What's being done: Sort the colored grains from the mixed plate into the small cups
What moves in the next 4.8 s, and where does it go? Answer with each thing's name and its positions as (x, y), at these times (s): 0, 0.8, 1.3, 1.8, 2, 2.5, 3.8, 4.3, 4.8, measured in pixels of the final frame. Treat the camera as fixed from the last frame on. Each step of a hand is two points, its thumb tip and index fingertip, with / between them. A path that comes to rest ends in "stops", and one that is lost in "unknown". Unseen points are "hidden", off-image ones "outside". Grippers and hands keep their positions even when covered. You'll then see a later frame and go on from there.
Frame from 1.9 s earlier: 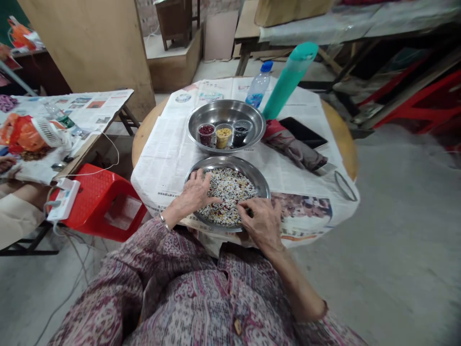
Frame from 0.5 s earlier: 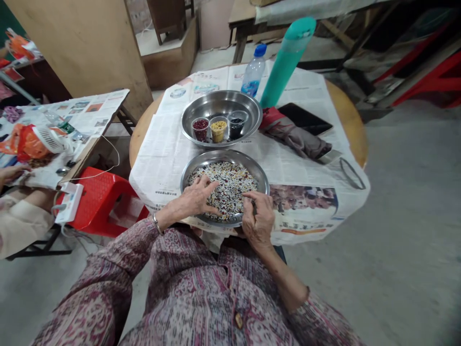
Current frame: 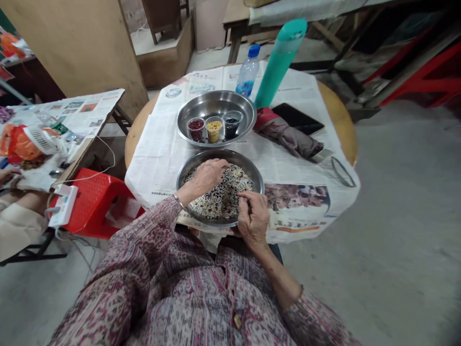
left hand: (222, 169)/(228, 168) (225, 208)/(233, 211) (218, 177)/(224, 178) (218, 201)/(224, 198) (226, 182)/(233, 182) (216, 216)/(212, 194) (198, 191)/(203, 193) (194, 192)/(198, 195) (192, 189)/(196, 196)
right hand: (242, 199)/(237, 197) (246, 199)/(239, 195) (247, 198)/(240, 193) (245, 198)/(239, 194) (246, 198)/(238, 194) (245, 199)/(238, 194) (238, 199)/(236, 192) (215, 186)/(217, 181) (226, 215)/(216, 223)

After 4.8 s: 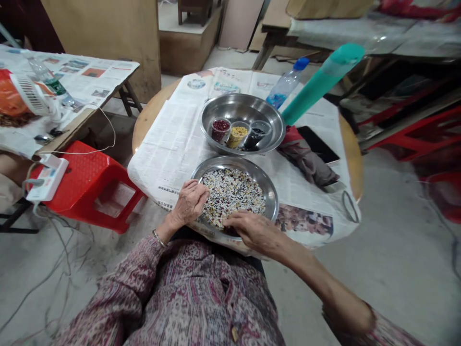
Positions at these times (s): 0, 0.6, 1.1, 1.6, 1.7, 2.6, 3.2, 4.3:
small red bean: hidden hidden hidden hidden hidden hidden (225, 192) (215, 127)
right hand: (236, 225)/(224, 231) (218, 193)/(213, 188) (228, 200)/(221, 196) (223, 190)/(221, 182) (223, 190)/(216, 188) (215, 192)/(214, 183) (230, 194)/(225, 197) (218, 129)/(213, 128)

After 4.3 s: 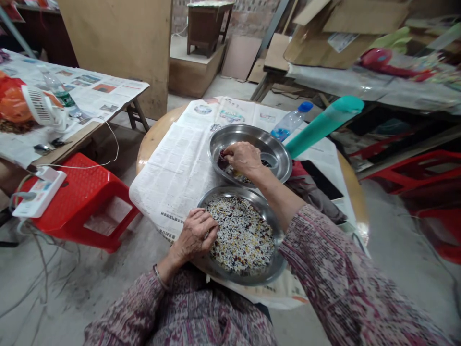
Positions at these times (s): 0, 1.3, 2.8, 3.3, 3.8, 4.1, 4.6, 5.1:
left hand: (217, 227)/(218, 231) (218, 224)/(219, 223) (217, 223)/(221, 216) (217, 223)/(221, 218) (217, 223)/(221, 220) (218, 223)/(221, 221) (217, 223)/(219, 227) (218, 224)/(219, 228)
right hand: (226, 156)/(221, 154) (210, 229)/(206, 218) (219, 243)/(212, 236) (242, 220)/(236, 214) (250, 240)/(237, 228) (227, 258)/(215, 252) (223, 226)/(220, 217) (247, 229)/(236, 230)

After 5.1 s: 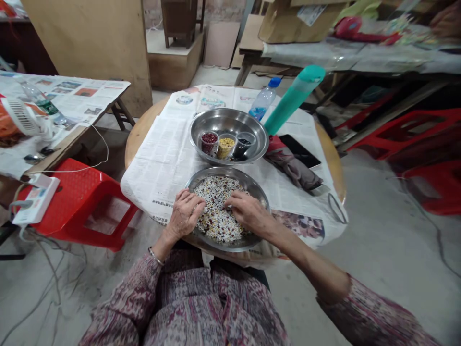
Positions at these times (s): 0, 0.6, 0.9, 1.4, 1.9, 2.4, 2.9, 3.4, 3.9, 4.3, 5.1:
small yellow bean: (225, 205) (222, 137) (222, 142) hidden hidden hidden hidden hidden hidden hidden hidden
left hand: (203, 203)/(206, 207) (204, 203)/(205, 210) (204, 203)/(206, 209) (209, 211)/(210, 203) (219, 207)/(229, 202) (211, 195)/(216, 187) (218, 210)/(223, 215) (207, 203)/(217, 203) (225, 204)/(233, 201) (232, 227)/(238, 231) (216, 214)/(213, 203)
right hand: (233, 205)/(223, 208) (224, 141)/(221, 140) (225, 142)/(222, 143) (229, 201)/(225, 203) (237, 204)/(227, 202) (237, 205)/(228, 203) (235, 207)/(227, 207) (238, 209)/(228, 207) (244, 210)/(235, 199) (250, 210)/(238, 197) (218, 221)/(220, 203)

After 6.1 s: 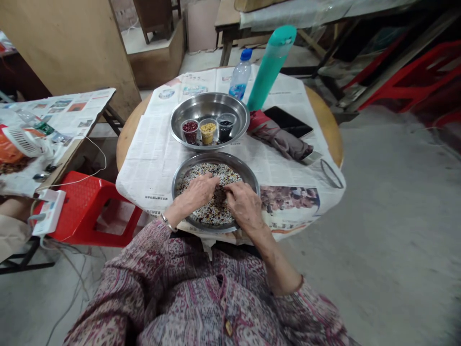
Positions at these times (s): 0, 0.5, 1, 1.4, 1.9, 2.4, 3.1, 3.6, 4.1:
left hand: (211, 187)/(217, 188) (218, 201)/(223, 201) (203, 208)/(209, 199) (211, 186)/(220, 181) (227, 203)/(232, 202) (207, 206)/(211, 204) (200, 201)/(200, 208) (198, 203)/(201, 203) (200, 208)/(200, 212)
right hand: (229, 192)/(221, 190) (234, 192)/(222, 180) (219, 196)/(213, 192) (236, 192)/(221, 179) (238, 189)/(226, 177) (231, 189)/(222, 181) (207, 208)/(201, 210) (220, 199)/(216, 195) (224, 189)/(216, 187)

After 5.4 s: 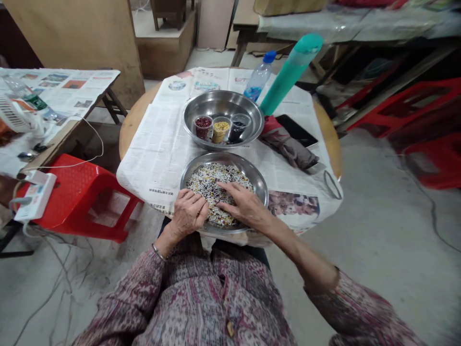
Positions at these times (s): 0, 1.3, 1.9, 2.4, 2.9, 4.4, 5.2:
small black bean: hidden (207, 191) (243, 126) (235, 125) hidden hidden hidden
left hand: (208, 203)/(204, 211) (207, 203)/(204, 211) (206, 203)/(204, 211) (206, 202)/(205, 211) (207, 203)/(204, 211) (203, 201)/(205, 195) (212, 189)/(218, 184)
right hand: (220, 201)/(215, 185) (213, 193)/(207, 197) (245, 127)/(241, 127) (236, 123)/(238, 126) (240, 119)/(238, 122) (217, 189)/(210, 189) (221, 192)/(215, 189)

